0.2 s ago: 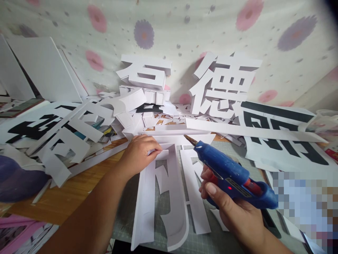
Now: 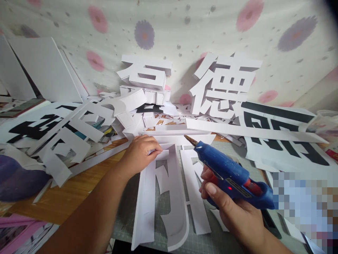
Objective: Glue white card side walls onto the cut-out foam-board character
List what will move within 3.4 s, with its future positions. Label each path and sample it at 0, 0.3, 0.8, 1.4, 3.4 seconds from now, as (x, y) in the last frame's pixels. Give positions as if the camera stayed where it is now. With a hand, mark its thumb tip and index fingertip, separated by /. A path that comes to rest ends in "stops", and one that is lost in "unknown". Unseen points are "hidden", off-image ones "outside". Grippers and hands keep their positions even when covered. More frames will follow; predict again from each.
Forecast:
blue hot glue gun: (229, 174) (228, 173) (226, 173) (224, 172) outside
left hand: (159, 149)/(161, 153) (159, 150)/(161, 153) (160, 150)/(161, 154) (160, 150)/(161, 154) (195, 123)/(194, 116)
right hand: (206, 185)/(207, 174) (205, 184)/(205, 174) (205, 184)/(204, 175) (204, 184)/(205, 172) outside

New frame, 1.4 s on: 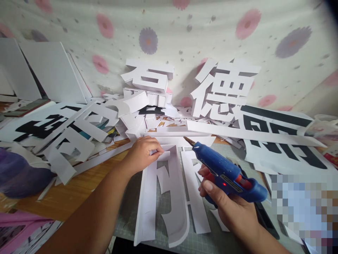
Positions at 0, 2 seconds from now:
blue hot glue gun: (223, 171) outside
left hand: (162, 151)/(162, 155) (196, 125)/(195, 118)
right hand: (204, 183)/(205, 172) outside

